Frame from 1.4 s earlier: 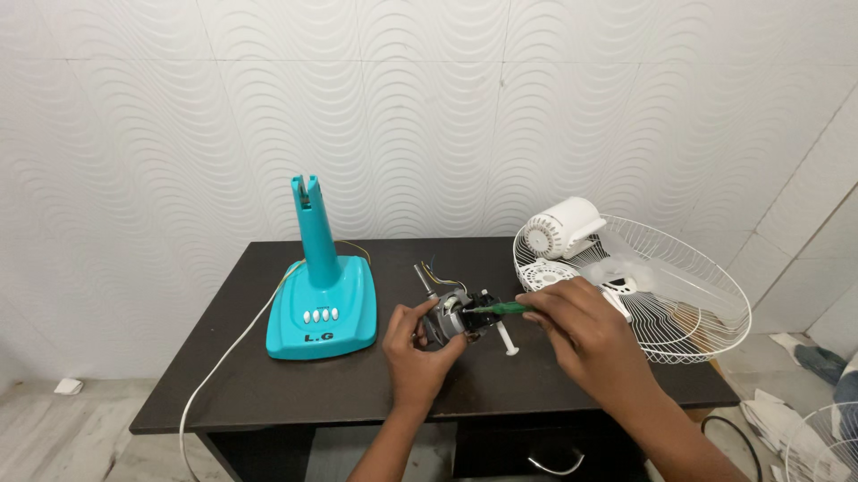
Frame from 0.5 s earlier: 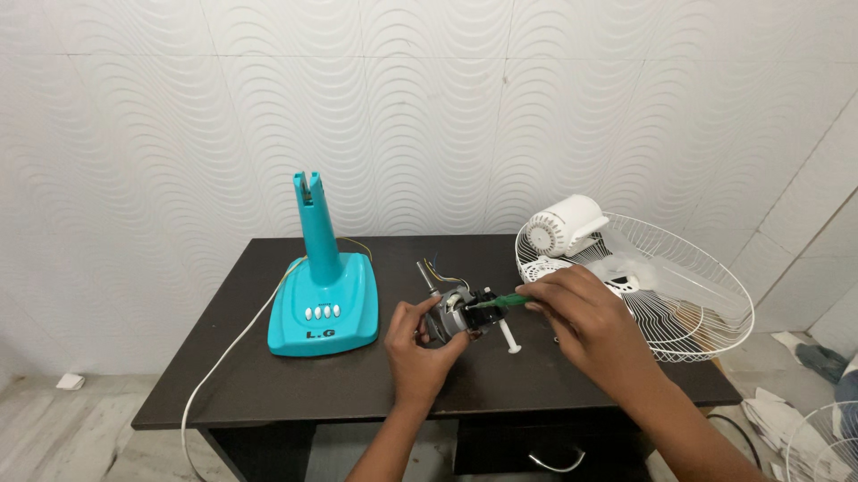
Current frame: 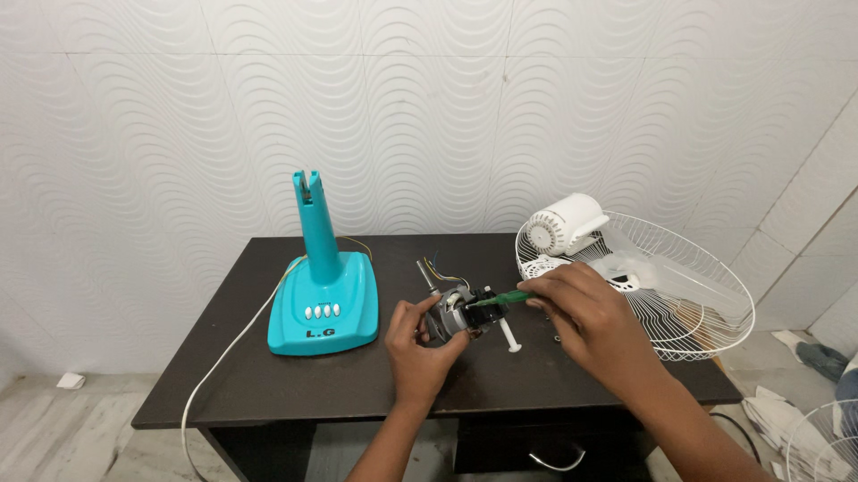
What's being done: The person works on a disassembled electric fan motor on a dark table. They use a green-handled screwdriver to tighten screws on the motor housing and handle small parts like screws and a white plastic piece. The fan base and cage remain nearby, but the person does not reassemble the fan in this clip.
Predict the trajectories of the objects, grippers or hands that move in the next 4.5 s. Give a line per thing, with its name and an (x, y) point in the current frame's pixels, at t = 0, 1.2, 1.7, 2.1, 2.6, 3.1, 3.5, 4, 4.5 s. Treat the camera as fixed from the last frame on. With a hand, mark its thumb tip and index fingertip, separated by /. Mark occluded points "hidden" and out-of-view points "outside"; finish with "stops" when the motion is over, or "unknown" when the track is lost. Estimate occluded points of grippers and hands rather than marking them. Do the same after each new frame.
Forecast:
right hand: (538, 307)/(524, 284) (517, 290)/(511, 270) (520, 289)/(538, 289) (533, 282)/(531, 275) (545, 291)/(535, 276) (527, 285)/(554, 311) (523, 285)/(525, 282) (526, 284)/(543, 285) (515, 284)/(521, 285)

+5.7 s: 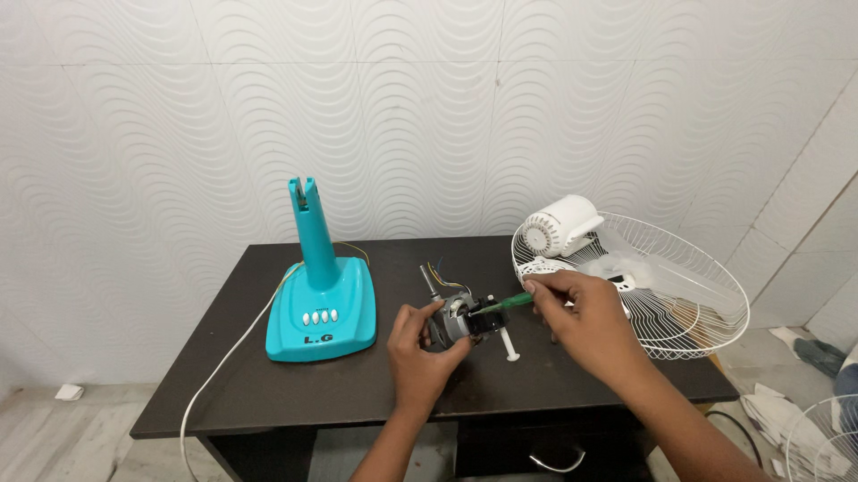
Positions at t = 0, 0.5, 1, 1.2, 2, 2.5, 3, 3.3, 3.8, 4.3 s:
green-handled screwdriver: (512, 301) (509, 292) (512, 308) (512, 302) (509, 309) (507, 313) (504, 303) (505, 303) (507, 312) (535, 294)
right hand: (528, 287)/(526, 285) (528, 292)/(522, 273) (527, 288)/(551, 324) (529, 288)/(530, 287) (519, 290)/(543, 320) (516, 290)/(536, 329) (518, 295)/(515, 283) (521, 296)/(530, 300) (518, 295)/(545, 328) (570, 258)/(555, 260)

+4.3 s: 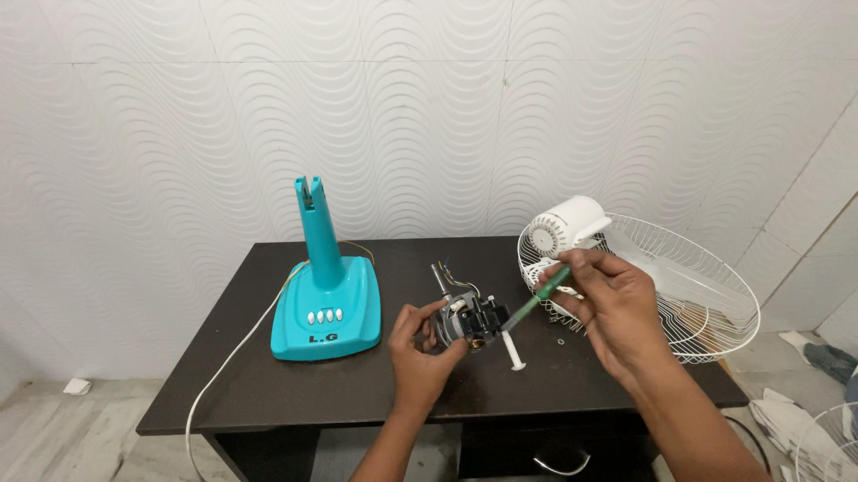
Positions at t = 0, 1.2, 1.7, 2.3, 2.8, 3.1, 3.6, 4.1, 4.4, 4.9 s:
green-handled screwdriver: (540, 295) (521, 321) hidden hidden (520, 320) (525, 311) (552, 298) (576, 285) hidden hidden
left hand: (461, 340)/(448, 302) (467, 353)/(457, 310) (471, 353)/(462, 304) (485, 360)/(462, 295) (475, 355)/(464, 298) (478, 352)/(453, 307) (476, 351)/(460, 308) (455, 342)/(442, 303) stops
right hand: (577, 259)/(561, 260) (490, 355)/(484, 318) (490, 354)/(485, 316) (494, 347)/(488, 313) (482, 352)/(476, 318) (483, 344)/(478, 310) (484, 338)/(479, 304) (544, 273)/(540, 250) (546, 343)/(557, 328) (538, 341)/(557, 319)

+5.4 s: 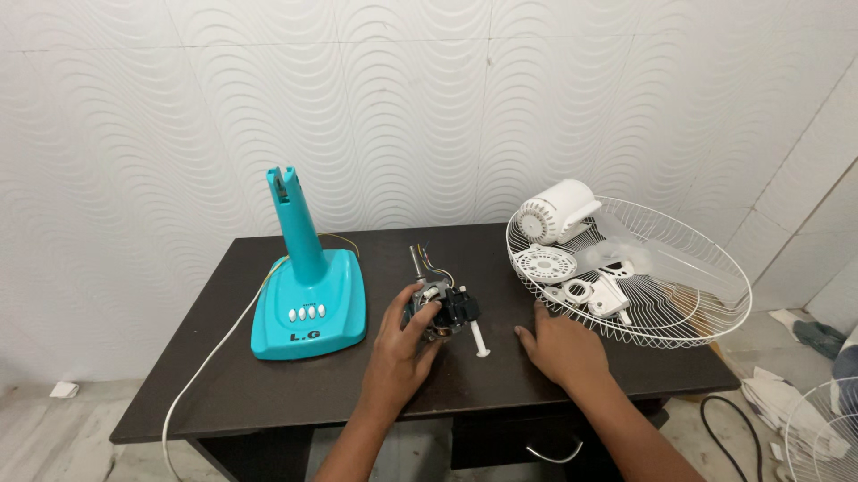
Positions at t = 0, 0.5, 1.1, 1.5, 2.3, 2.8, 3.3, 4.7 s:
fan motor with black gearbox: (441, 308) (432, 303) (421, 299) (420, 299) (424, 301) (427, 302) (430, 303) (444, 316)
small metal screw: hidden (536, 318) (516, 312) (512, 317) hidden hidden hidden hidden
left hand: (443, 340)/(437, 300) (438, 332)/(423, 293) (431, 326)/(409, 288) (428, 327)/(409, 288) (431, 327)/(412, 288) (432, 329)/(415, 289) (436, 331)/(421, 294) (442, 340)/(457, 313)
right hand: (520, 328)/(541, 302) (527, 340)/(544, 311) (520, 328)/(523, 309) (517, 331)/(521, 314) (516, 332)/(516, 323) (513, 337)/(514, 327) (507, 336)/(505, 325) (470, 337)/(472, 325)

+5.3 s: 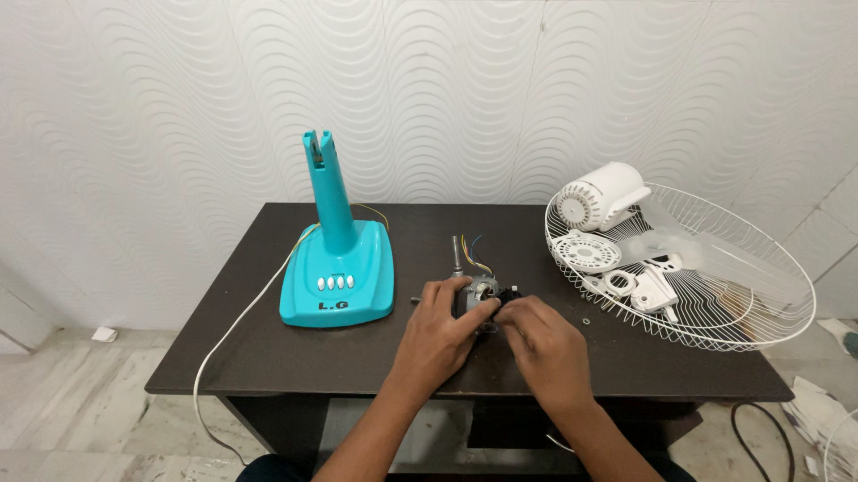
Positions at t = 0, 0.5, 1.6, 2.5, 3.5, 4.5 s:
green-handled screwdriver: hidden hidden (604, 332) (530, 322) stops
right hand: (503, 323)/(503, 315) (500, 327)/(501, 314) (581, 339)/(586, 326) (534, 338)/(525, 318) (520, 328)/(531, 320) (522, 331)/(527, 316)

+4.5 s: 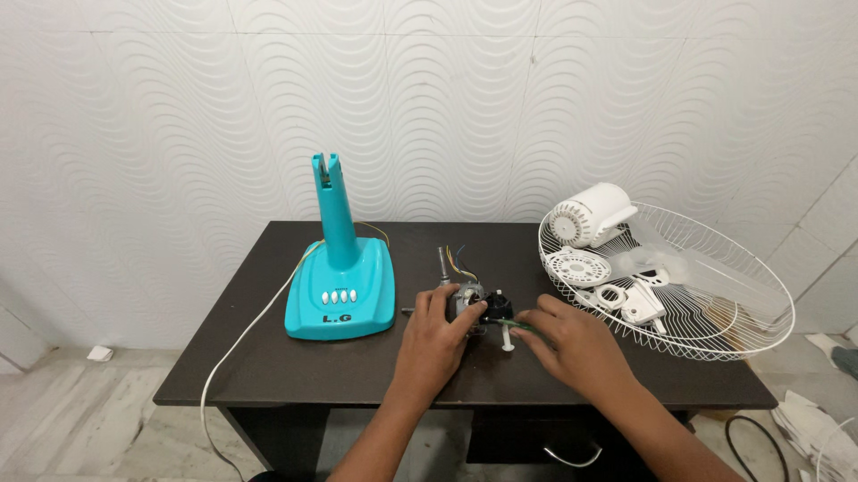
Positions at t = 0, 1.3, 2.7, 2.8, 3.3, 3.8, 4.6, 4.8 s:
green-handled screwdriver: (523, 325) (520, 329) (505, 324) (520, 330) (522, 329) (509, 325) (515, 329) (519, 332)

